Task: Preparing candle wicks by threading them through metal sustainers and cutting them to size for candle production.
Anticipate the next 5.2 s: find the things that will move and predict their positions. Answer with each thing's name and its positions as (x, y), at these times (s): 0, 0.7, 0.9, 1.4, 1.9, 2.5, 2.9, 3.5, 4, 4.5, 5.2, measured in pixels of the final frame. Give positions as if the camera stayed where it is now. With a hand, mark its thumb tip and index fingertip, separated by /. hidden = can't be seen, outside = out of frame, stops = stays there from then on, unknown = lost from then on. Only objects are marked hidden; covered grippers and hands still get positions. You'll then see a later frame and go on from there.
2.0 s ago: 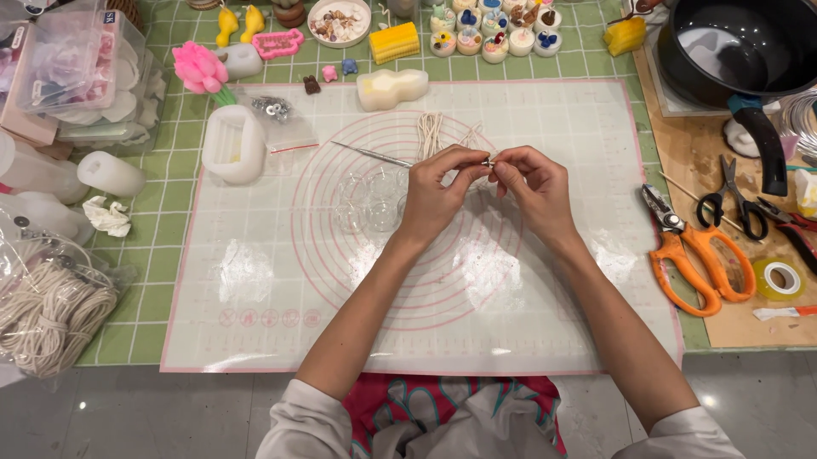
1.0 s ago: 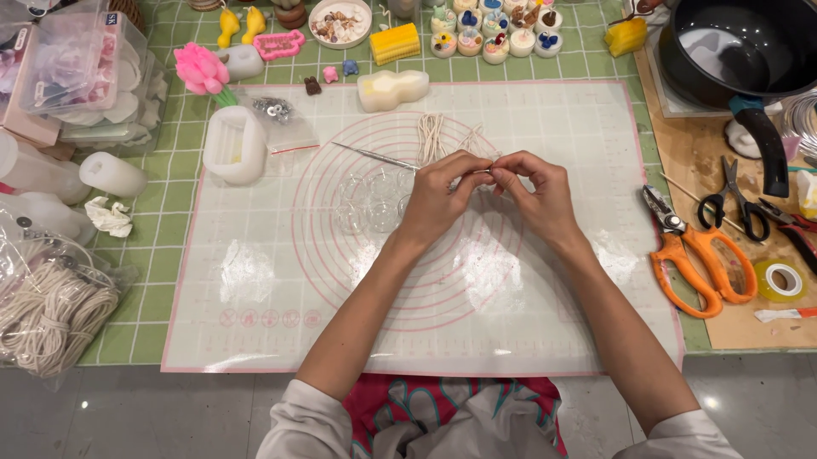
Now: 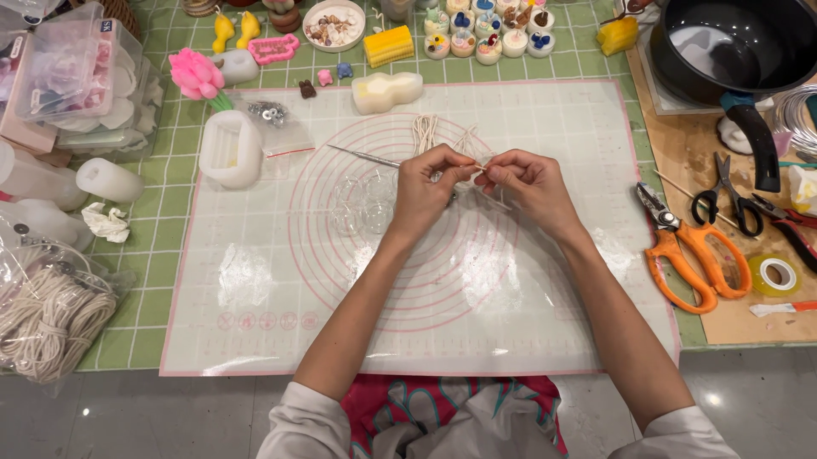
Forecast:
orange-handled scissors: (687, 247) (687, 247) (687, 247) (682, 243) (543, 245) (545, 229) (630, 243) (642, 227) stops
small metal wick sustainer: hidden hidden hidden hidden hidden hidden (482, 150) hidden hidden hidden (555, 66)
short white wick piece: hidden hidden hidden hidden hidden hidden (466, 157) hidden hidden hidden (536, 74)
long white wick string: (477, 182) (484, 187) (496, 186) (493, 185) (489, 172) (500, 174) (500, 158) stops
left hand: (468, 170)/(473, 167) (473, 174)/(471, 167) (477, 174)/(477, 169) (469, 165)/(469, 167) (482, 161)/(480, 162) (490, 171)/(491, 172) (472, 155)/(480, 154) (624, 35)/(613, 31) (694, 34)/(702, 28) (697, 14)/(703, 9) (537, 72)/(547, 72)
right hand: (492, 168)/(484, 169) (494, 171)/(491, 160) (516, 170)/(520, 148) (679, 274)/(707, 212) (564, 205)/(510, 248) (547, 198)/(523, 236) (599, 245)/(637, 230) (547, 141)/(562, 147) (548, 137)/(554, 126) (541, 139)/(548, 137) (572, 77)/(572, 39)

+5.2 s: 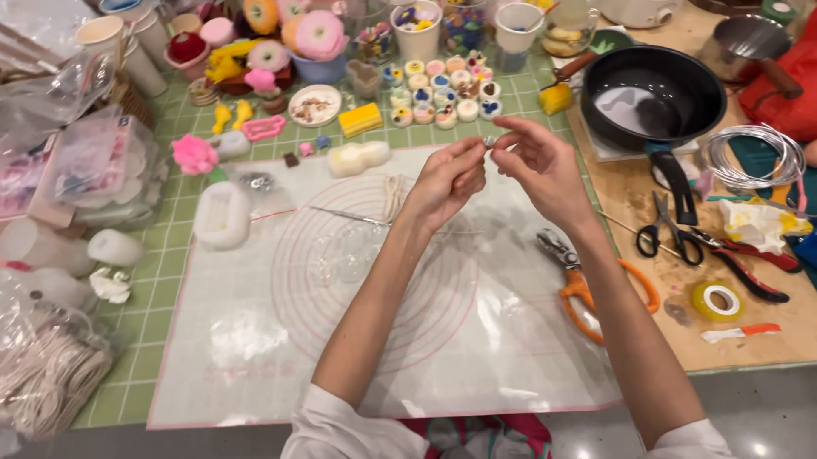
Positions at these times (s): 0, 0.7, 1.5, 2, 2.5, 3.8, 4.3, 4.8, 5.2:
small metal wick sustainer: (490, 142) (437, 187) (441, 189) (440, 194) hidden hidden hidden hidden hidden
short white wick piece: (477, 148) (456, 171) (434, 195) (435, 196) (431, 194) (421, 186) (423, 189) stops
left hand: (477, 146)/(487, 146) (434, 190)/(444, 184) (435, 193)/(442, 194) (439, 198)/(444, 200) (437, 194)/(446, 196) (434, 188)/(438, 188) (439, 194)/(440, 191) (442, 195)/(444, 194) (432, 191)/(441, 196)
right hand: (502, 151)/(500, 120) (453, 192)/(440, 176) (459, 198)/(448, 187) (455, 197)/(450, 197) (458, 192)/(454, 199) (464, 181)/(444, 184) (459, 191)/(448, 189) (460, 188)/(452, 189) (461, 191)/(454, 198)

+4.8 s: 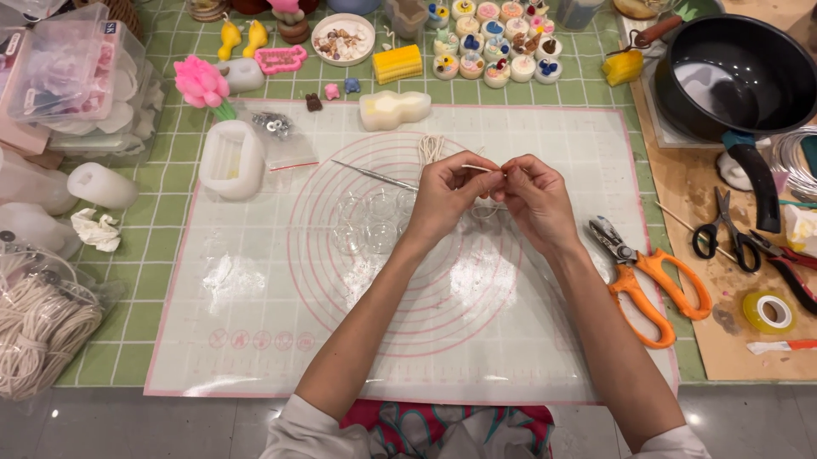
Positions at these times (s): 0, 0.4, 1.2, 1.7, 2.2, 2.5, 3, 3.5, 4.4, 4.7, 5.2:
short white wick piece: (480, 168) (484, 168) (489, 169) (470, 162) (452, 156) (440, 152) (421, 146) stops
long white wick string: (484, 210) (484, 210) (484, 210) (484, 210) (484, 210) (484, 210) (527, 199) (509, 192) stops
left hand: (497, 175)/(498, 173) (488, 170)/(495, 175) (481, 167)/(491, 170) (460, 154)/(471, 156) (393, 131)/(382, 133) (429, 143)/(421, 126) (535, 223)/(517, 202) (512, 180)/(508, 181) (490, 155)/(492, 156) (470, 141)/(469, 128) (499, 181)/(498, 181)
right hand: (516, 168)/(504, 167) (519, 172)/(508, 178) (527, 166)/(515, 173) (515, 162)/(495, 157) (531, 157)/(521, 152) (530, 170)/(525, 166) (525, 205)/(520, 192) (516, 198)/(514, 190) (516, 189)/(514, 182) (517, 187)/(515, 181) (522, 189)/(519, 183)

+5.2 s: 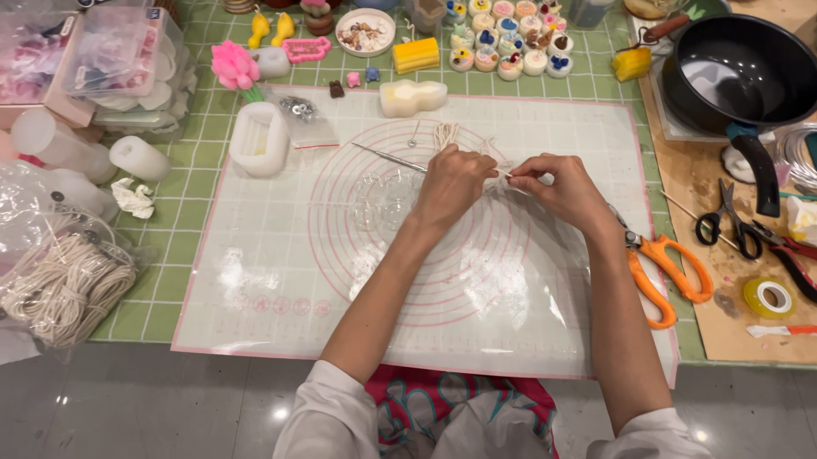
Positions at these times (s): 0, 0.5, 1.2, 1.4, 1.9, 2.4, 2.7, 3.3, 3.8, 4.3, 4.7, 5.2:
orange-handled scissors: (651, 261) (651, 261) (635, 261) (640, 266) (615, 251) (556, 233) (550, 226) (582, 223) (618, 228) stops
long white wick string: (503, 177) (495, 179) (509, 193) (514, 194) (515, 185) (510, 175) (512, 176) (543, 163) stops
short white wick piece: hidden hidden hidden hidden hidden hidden hidden (493, 158) (473, 124) (477, 127) (471, 136) (508, 157)
small metal wick sustainer: hidden hidden hidden hidden hidden hidden hidden hidden (464, 197) (460, 197) (500, 154) (521, 153)
left hand: (492, 172)/(491, 172) (482, 171)/(485, 171) (494, 175)/(492, 174) (496, 179)/(494, 175) (497, 173)/(494, 172) (497, 165)/(492, 164) (503, 172)/(499, 171) (492, 160)/(487, 163) (467, 132)/(473, 141) (468, 135)/(478, 141) (468, 136)/(471, 132) (497, 160)/(508, 153)
right hand: (515, 180)/(512, 175) (514, 180)/(513, 172) (636, 273)/(661, 264) (654, 285)/(676, 270) (618, 265)/(594, 254) (600, 193)/(525, 259) (584, 182)/(525, 249) (596, 200)/(572, 249) (521, 210)/(513, 198) (469, 203)/(471, 198) (509, 156)/(503, 160) (529, 151)/(513, 153)

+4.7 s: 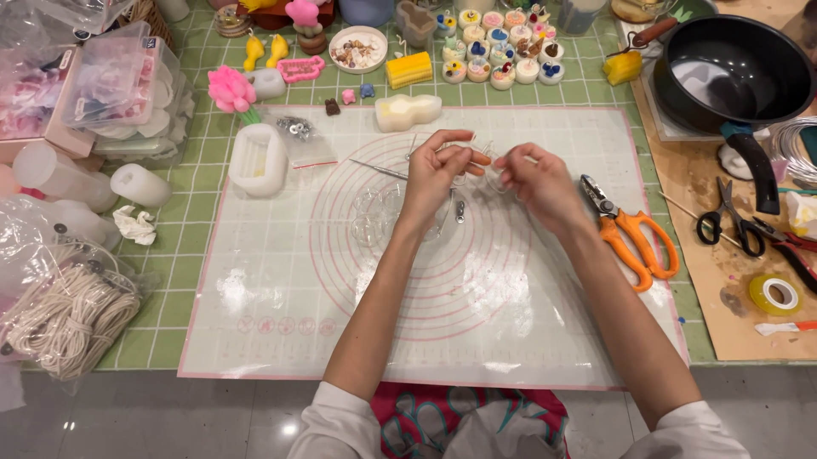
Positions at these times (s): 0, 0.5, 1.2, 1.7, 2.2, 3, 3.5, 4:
short white wick piece: (470, 145) (507, 164) (502, 164) (506, 162) (504, 164) (510, 167) stops
small metal wick sustainer: (499, 162) (519, 159) (509, 164) (511, 164) (509, 167) (517, 167) stops
left hand: (467, 146)/(470, 141) (496, 168)/(507, 161) (494, 167)/(497, 162) (500, 168)/(502, 162) (501, 166)/(501, 164) (508, 167)/(512, 171) (509, 170)/(517, 168) (509, 171)/(513, 174)
right hand: (508, 163)/(503, 167) (528, 157)/(512, 160) (518, 165)/(504, 161) (521, 165)/(508, 160) (516, 168)/(505, 162) (522, 170)/(512, 161) (527, 166)/(518, 160) (531, 167)/(518, 161)

